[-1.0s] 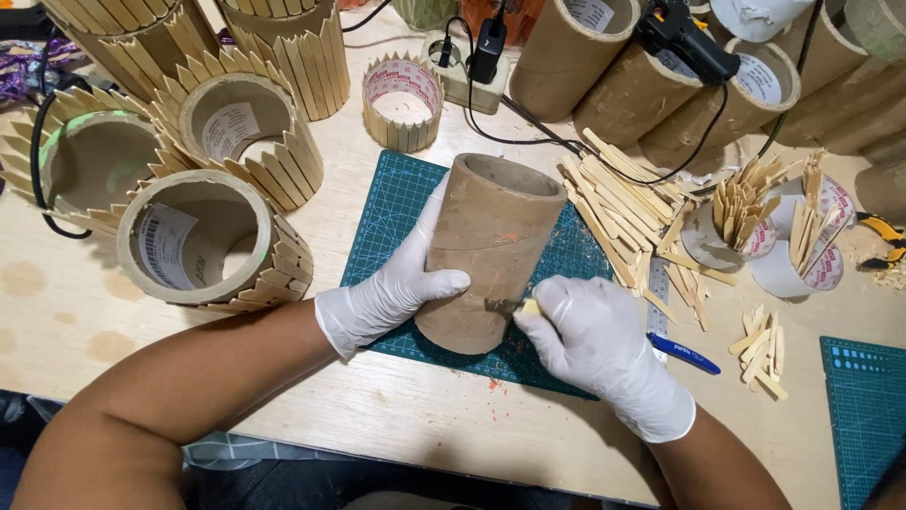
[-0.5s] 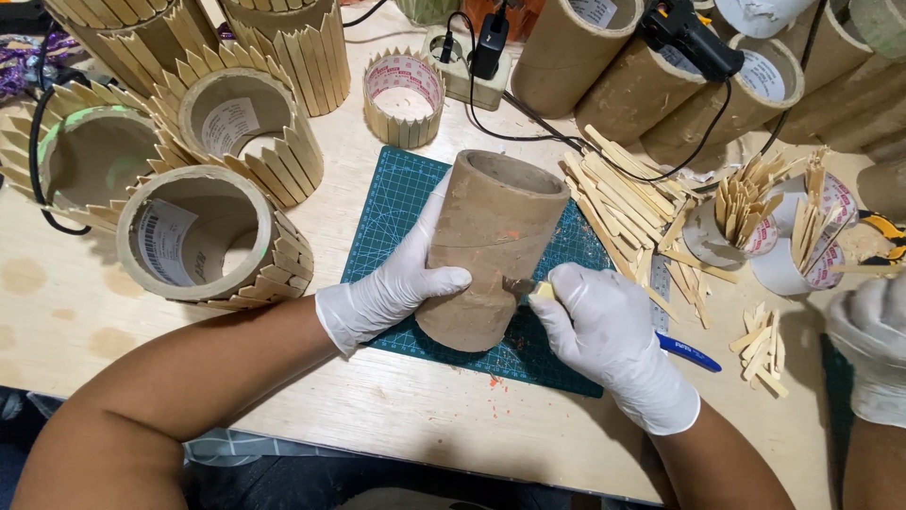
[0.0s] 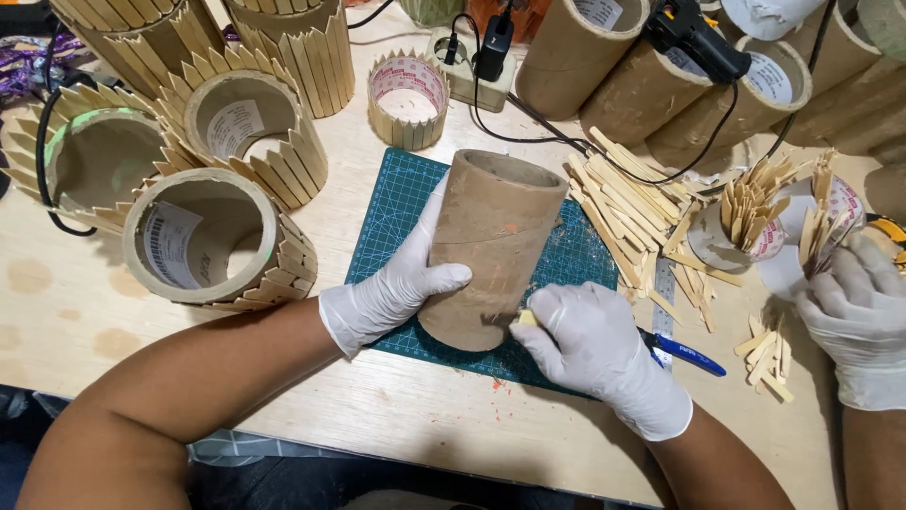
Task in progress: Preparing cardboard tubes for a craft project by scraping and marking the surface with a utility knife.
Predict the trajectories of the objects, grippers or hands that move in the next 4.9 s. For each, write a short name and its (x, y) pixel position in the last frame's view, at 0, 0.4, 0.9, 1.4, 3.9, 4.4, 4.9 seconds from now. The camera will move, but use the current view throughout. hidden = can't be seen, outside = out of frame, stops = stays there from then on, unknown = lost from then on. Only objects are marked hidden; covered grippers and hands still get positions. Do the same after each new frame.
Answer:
plain brown cardboard tube: (491, 249) (494, 251) (493, 253) (495, 254) hidden (491, 161) (474, 241)

